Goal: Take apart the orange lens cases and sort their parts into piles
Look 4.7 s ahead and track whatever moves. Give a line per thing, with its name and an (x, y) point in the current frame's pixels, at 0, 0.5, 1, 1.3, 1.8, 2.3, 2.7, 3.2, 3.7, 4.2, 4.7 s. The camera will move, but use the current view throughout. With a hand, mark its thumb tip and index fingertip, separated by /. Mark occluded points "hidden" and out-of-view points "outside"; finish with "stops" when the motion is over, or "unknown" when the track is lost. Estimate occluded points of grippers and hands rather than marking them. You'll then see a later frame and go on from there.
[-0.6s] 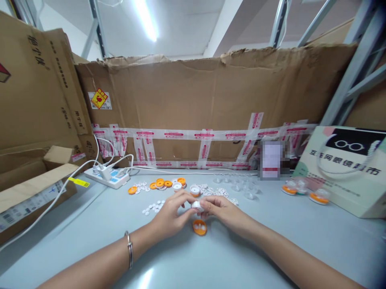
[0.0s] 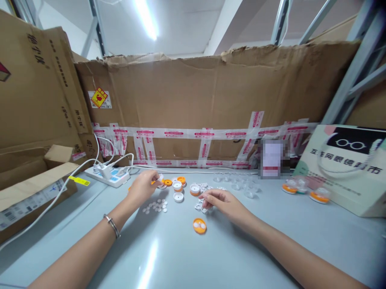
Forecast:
white round base cover: (160, 178) (177, 185) (180, 194) stops
left hand: (160, 181)/(157, 183) (174, 191)/(174, 195) (179, 197)/(181, 201) (180, 194)/(186, 194) (194, 222)/(196, 217) (192, 218)/(193, 215) (196, 226)/(194, 224) (191, 225)/(193, 224) (167, 188)/(168, 189) (157, 186)/(159, 187) (199, 223)/(201, 222)
right hand: (202, 194)/(201, 202) (201, 196)/(201, 203) (202, 197)/(201, 204) (201, 198)/(202, 206) (206, 248)/(200, 228) (197, 235)/(196, 223) (193, 237)/(196, 221) (192, 235)/(195, 223) (193, 235)/(195, 222) (193, 236)/(195, 222) (191, 240)/(195, 225)

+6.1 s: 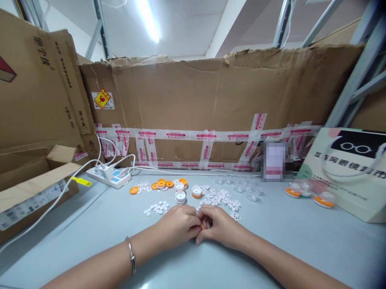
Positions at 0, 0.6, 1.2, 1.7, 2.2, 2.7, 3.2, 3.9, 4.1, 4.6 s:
left hand: (201, 230)/(200, 232) (186, 203)/(187, 208) (170, 193)/(173, 196) (198, 231)/(202, 234) (195, 226)/(198, 228) (196, 231)/(196, 230) (195, 229)/(196, 231) (194, 222)/(192, 226) (194, 220)/(191, 224) (195, 219)/(190, 224)
right hand: (195, 247)/(199, 229) (193, 245)/(196, 227) (193, 245)/(197, 228) (194, 248)/(198, 230) (192, 242)/(200, 227) (195, 245)/(199, 229) (194, 243)/(198, 228) (196, 235)/(195, 226) stops

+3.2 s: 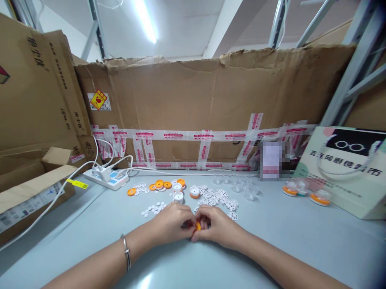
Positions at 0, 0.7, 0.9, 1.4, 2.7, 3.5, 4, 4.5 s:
orange lens case gear plate: (198, 226) (195, 225) (195, 224) (195, 224) (193, 226) (193, 225) (194, 217) (193, 219)
left hand: (193, 230)/(193, 232) (191, 223)/(189, 227) (191, 221)/(188, 225) (193, 220)/(187, 225) (142, 187)/(143, 189) (127, 202)/(126, 206) (156, 190)/(162, 190) (189, 222)/(191, 226)
right hand: (191, 244)/(196, 229) (193, 236)/(192, 227) (193, 236)/(193, 226) (193, 236)/(196, 227) (194, 238)/(193, 228) (194, 237)/(192, 225) (195, 228)/(191, 213) (191, 232)/(190, 211)

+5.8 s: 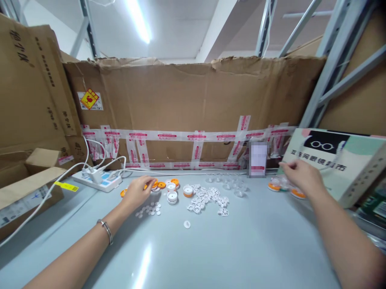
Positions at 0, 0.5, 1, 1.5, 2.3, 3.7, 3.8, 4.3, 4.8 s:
orange lens case base: (274, 187) (273, 188) (220, 246) (206, 237) (190, 226) (199, 243) (200, 243) (197, 239) (190, 230)
clear plastic cup lid: (276, 181) (255, 200) (221, 232) (195, 216) (194, 211) (201, 223) (202, 223) (200, 218) (192, 216)
white lens holder basket: hidden hidden hidden hidden hidden (205, 237) (205, 236) (203, 229) (196, 227)
left hand: (155, 181)/(157, 183) (156, 181)/(159, 183) (183, 208)/(185, 204) (194, 230)/(192, 223) (205, 241)/(195, 227) (140, 189)/(146, 191) (138, 191)/(144, 192) (154, 189)/(154, 188) (196, 237)/(191, 228)
right hand: (278, 165)/(281, 170) (272, 185)/(273, 184) (220, 241)/(219, 229) (189, 225)/(196, 219) (189, 222)/(196, 215) (202, 238)/(202, 233) (203, 238)/(202, 233) (197, 232)/(201, 226) (192, 229)/(193, 224)

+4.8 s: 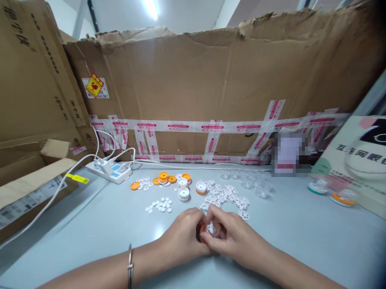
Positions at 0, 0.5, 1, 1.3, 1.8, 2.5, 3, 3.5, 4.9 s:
clear plastic cup lid: (212, 229) (232, 183) (247, 170) (264, 159) (281, 180) (269, 195) (270, 195) (269, 195) (275, 201)
flat orange disc: (135, 185) (135, 185) (135, 185) (135, 185) (135, 185) (135, 186) (134, 182) (169, 191) (171, 189)
left hand: (212, 245)/(206, 234) (211, 244)/(213, 233) (217, 252)/(215, 231) (213, 246)/(214, 239) (203, 218)/(203, 207) (131, 185)/(134, 185) (134, 184)/(134, 177) (168, 192)/(170, 193) (207, 246)/(204, 232)
right hand: (208, 236)/(210, 231) (231, 188)/(231, 181) (248, 167)/(243, 167) (262, 162)/(270, 159) (282, 177)/(291, 180) (268, 194)/(274, 193) (268, 194)/(276, 188) (267, 194)/(276, 188) (204, 230)/(202, 231)

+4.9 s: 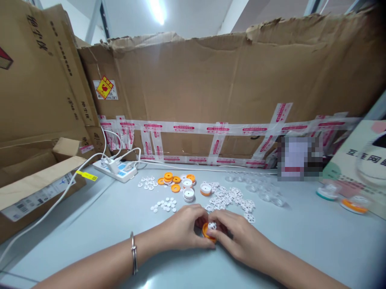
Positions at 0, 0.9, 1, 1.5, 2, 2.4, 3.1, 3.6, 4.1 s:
white lens holder basket: (212, 226) (225, 205) (225, 205) (225, 206) (225, 207) (224, 208) (210, 207) (210, 208) (212, 209)
left hand: (213, 246)/(209, 232) (161, 191)/(168, 195) (155, 190)/(164, 190) (157, 188)/(165, 189) (166, 195)/(180, 192) (166, 201)/(177, 208) (209, 212)/(212, 212) (209, 211)/(215, 206) (208, 211)/(216, 210)
right hand: (210, 230)/(207, 231) (220, 206)/(221, 210) (221, 205)/(223, 210) (221, 207)/(223, 212) (221, 208)/(223, 211) (220, 209)/(223, 212) (213, 209)/(204, 204) (213, 206)/(205, 205) (212, 205)/(207, 208)

